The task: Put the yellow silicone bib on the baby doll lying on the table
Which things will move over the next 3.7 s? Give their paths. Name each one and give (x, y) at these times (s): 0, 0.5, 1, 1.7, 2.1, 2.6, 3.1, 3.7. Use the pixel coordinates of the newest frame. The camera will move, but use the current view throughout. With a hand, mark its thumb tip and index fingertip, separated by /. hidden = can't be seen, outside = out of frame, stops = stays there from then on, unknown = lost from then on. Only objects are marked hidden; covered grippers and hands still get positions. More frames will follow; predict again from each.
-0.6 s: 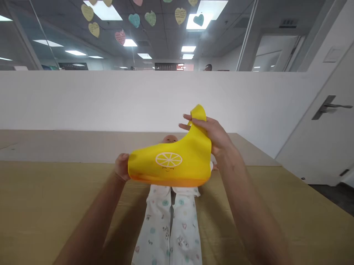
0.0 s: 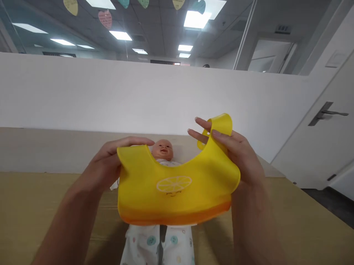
yellow silicone bib: (174, 185) (163, 174) (162, 171) (163, 175) (165, 177) stops
baby doll in white pajamas: (163, 227) (163, 227) (163, 227) (160, 210) (160, 212) stops
left hand: (140, 153)/(146, 143) (147, 147)/(145, 153) (150, 153)/(150, 156) (151, 155)/(155, 152) (153, 154)/(158, 152) (154, 158)/(155, 155) (151, 158)/(150, 150) (147, 152)/(148, 148)
right hand: (211, 131)/(201, 123) (181, 144)/(179, 140) (176, 154)/(174, 152) (172, 155)/(167, 155) (165, 154)/(162, 158) (165, 152)/(161, 155) unknown

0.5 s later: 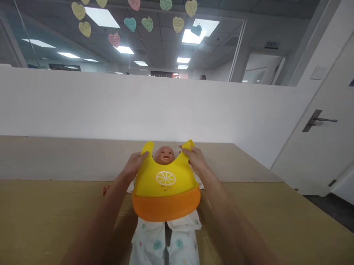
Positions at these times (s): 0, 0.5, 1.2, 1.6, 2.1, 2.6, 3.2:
baby doll in white pajamas: (166, 222) (166, 222) (164, 214) (164, 216) stops
left hand: (151, 154)/(149, 160) (152, 160)/(152, 162) (154, 162)/(157, 158) (155, 160)/(160, 158) (156, 164)/(157, 162) (153, 164)/(152, 157) (150, 158)/(151, 155)
right hand: (183, 150)/(180, 147) (177, 160)/(175, 159) (173, 162)/(168, 162) (167, 160)/(164, 164) (167, 159)/(163, 161) unknown

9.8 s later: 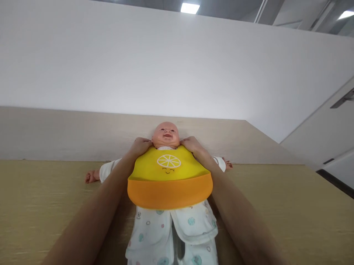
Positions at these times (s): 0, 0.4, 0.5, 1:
yellow silicone bib: (169, 165) (168, 164) (168, 163) (166, 157)
left hand: (153, 145)/(155, 147) (149, 151)/(150, 151) (148, 150)/(147, 150) (124, 159)/(130, 152)
right hand: (180, 145)/(181, 147) (189, 154)/(186, 149) (190, 156)/(187, 149) (205, 155)/(200, 150)

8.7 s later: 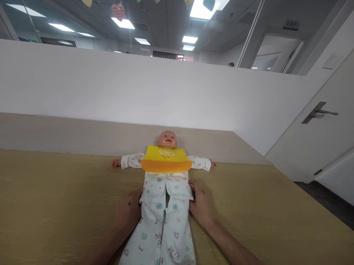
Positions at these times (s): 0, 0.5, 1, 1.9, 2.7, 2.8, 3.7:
left hand: (140, 201)/(145, 196) (135, 203)/(139, 198) (139, 200)/(142, 188) (139, 201)/(142, 195) (132, 205)/(136, 202) (130, 208)/(133, 208) (153, 138)/(156, 142)
right hand: (188, 198)/(187, 184) (193, 201)/(189, 186) (192, 196)/(190, 186) (187, 200)/(191, 185) (189, 202)/(190, 188) (190, 203)/(189, 189) (180, 142)/(177, 145)

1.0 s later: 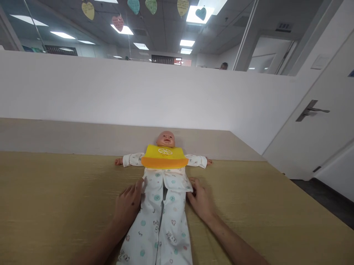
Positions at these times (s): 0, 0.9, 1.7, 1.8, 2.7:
left hand: (140, 193)/(142, 183) (140, 195)/(143, 189) (134, 198)/(137, 196) (132, 200)/(135, 201) (152, 138)/(155, 142)
right hand: (188, 190)/(187, 181) (184, 193)/(188, 180) (186, 195)/(187, 183) (186, 196)/(186, 184) (177, 142)/(175, 145)

